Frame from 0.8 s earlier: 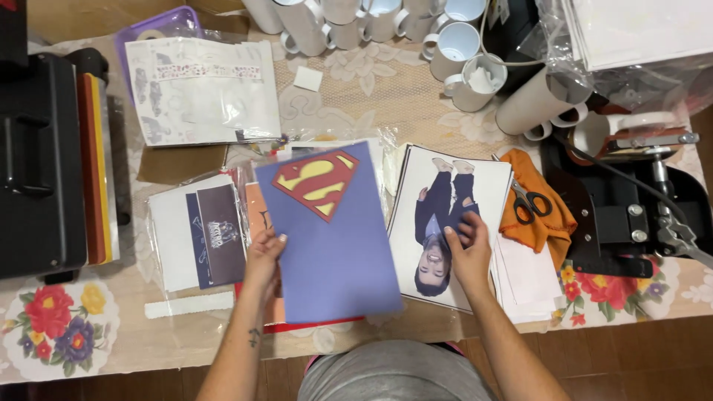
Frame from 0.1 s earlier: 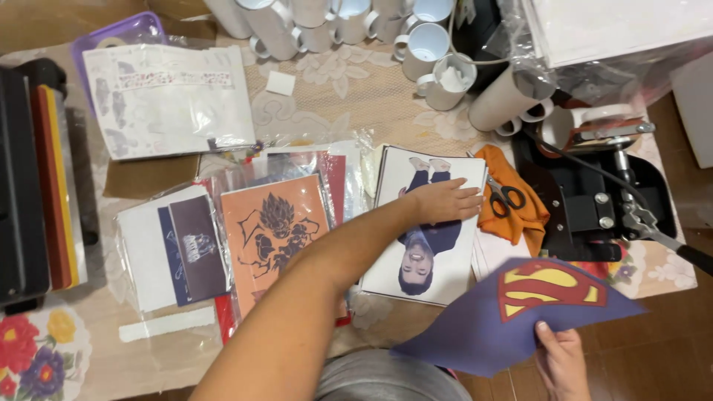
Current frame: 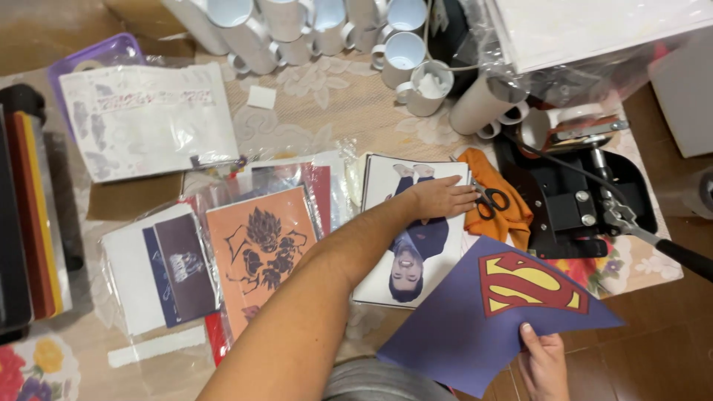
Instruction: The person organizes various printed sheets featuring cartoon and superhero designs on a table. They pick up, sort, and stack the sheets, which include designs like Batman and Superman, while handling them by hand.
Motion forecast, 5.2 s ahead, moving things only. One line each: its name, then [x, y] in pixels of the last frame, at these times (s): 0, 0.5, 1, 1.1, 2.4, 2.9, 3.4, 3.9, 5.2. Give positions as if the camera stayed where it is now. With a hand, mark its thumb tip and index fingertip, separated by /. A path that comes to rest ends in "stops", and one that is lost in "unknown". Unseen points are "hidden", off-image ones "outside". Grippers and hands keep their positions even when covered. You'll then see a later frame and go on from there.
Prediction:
blue Superman logo sheet: [496, 315] [498, 303] [501, 300] [500, 301] [387, 202] [322, 244] [318, 270] [324, 268] [485, 243]
white sheet with man in suit caricature: [412, 232] [410, 231] [411, 233] [411, 234] [310, 231] [256, 224] [300, 237] [305, 233] [410, 228]
left hand: [420, 217]/[474, 205] [422, 220]/[463, 200] [459, 208]/[453, 212] [457, 211]/[452, 213] [271, 284]/[266, 277] [257, 273]/[245, 258] [258, 206]/[246, 184] [255, 204]/[251, 199] [377, 225]/[384, 215]
right hand: [526, 325]/[527, 309] [526, 323]/[531, 304] [529, 322]/[535, 302] [529, 322]/[535, 303] [379, 209]/[379, 210] [356, 229]/[360, 221] [357, 245]/[358, 240] [359, 243]/[359, 238] [520, 250]/[526, 233]

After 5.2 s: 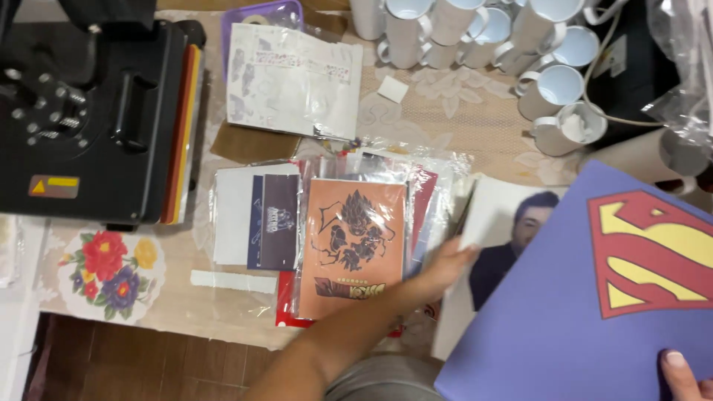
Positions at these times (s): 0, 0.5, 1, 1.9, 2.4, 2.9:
blue Superman logo sheet: [590, 306] [514, 192] [452, 98] [384, 111] [376, 99] [368, 110]
left hand: [473, 247]/[480, 239] [368, 177]/[361, 158] [351, 169]/[347, 173] [347, 194]/[343, 190] [307, 170]/[304, 166] [304, 164]/[301, 161]
right hand: [635, 328]/[644, 312] [506, 237]/[511, 244] [445, 146]/[443, 149] [420, 137]/[416, 138] [412, 106]/[407, 107] [402, 113]/[400, 116]

